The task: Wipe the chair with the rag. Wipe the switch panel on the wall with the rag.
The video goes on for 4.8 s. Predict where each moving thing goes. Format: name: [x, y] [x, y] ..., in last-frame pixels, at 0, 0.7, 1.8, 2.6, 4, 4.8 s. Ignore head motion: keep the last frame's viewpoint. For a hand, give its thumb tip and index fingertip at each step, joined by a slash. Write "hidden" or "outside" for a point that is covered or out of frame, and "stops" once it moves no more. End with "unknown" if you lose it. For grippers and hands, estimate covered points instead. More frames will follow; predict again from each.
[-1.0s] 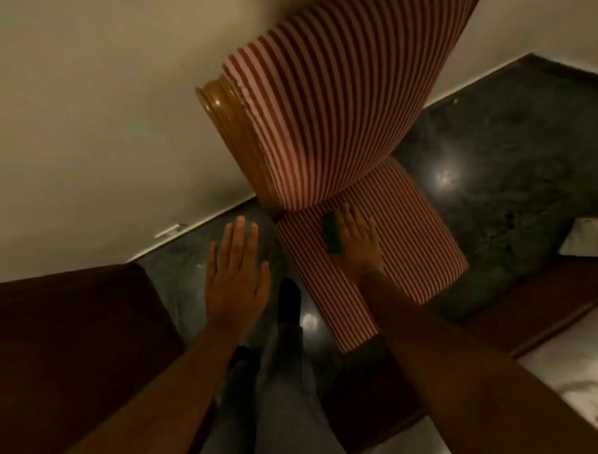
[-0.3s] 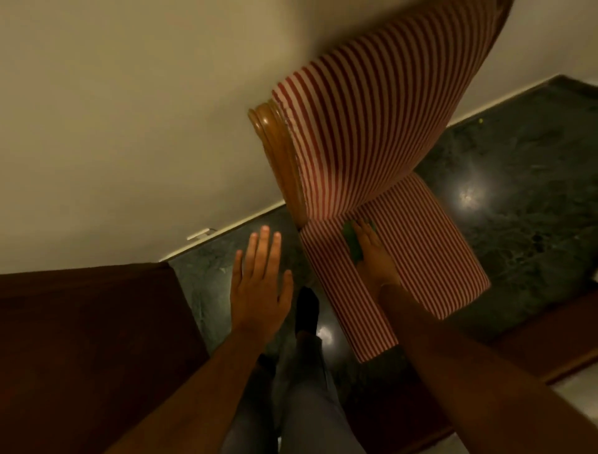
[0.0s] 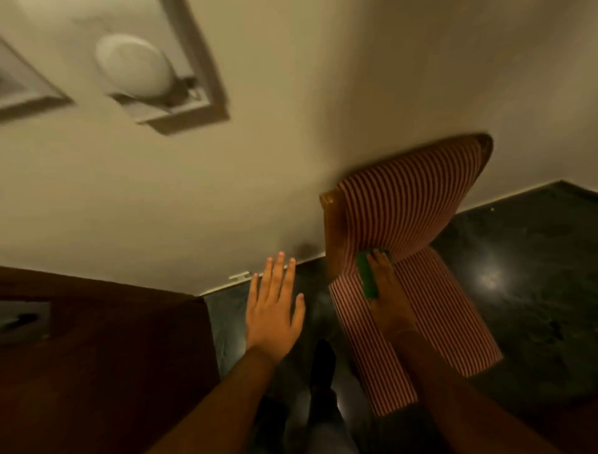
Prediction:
green rag: [373, 271] [292, 192] [55, 117] [51, 111] [49, 122] [2, 110]
left hand: [298, 292]/[284, 256] [134, 240]/[21, 171] outside unknown
right hand: [375, 288]/[371, 255] [306, 243]/[276, 166] [67, 148]/[7, 75] [73, 143]/outside [69, 151]/outside [22, 138]/outside

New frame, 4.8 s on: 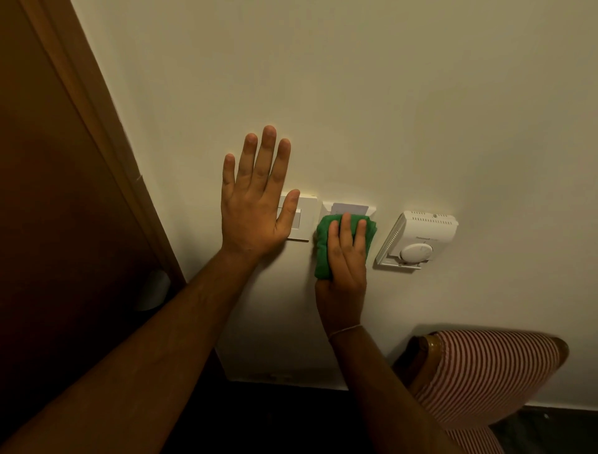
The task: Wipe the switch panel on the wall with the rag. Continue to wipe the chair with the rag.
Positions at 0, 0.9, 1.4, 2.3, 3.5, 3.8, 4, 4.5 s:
green rag: [343, 244] [353, 248] [330, 245] [326, 251] [439, 278] [472, 362] [471, 403] [443, 443]
left hand: [294, 187]/[274, 138] [292, 187]/[274, 139] [292, 187]/[274, 138] [292, 186]/[273, 136] [334, 288]/[320, 237] [379, 363]/[370, 319] [393, 402]/[387, 360] [401, 428]/[393, 393]
right hand: [331, 254]/[340, 224] [337, 257]/[356, 229] [320, 256]/[332, 226] [312, 266]/[327, 229] [424, 287]/[432, 255] [462, 379]/[466, 341] [461, 420]/[461, 383] outside/[433, 427]

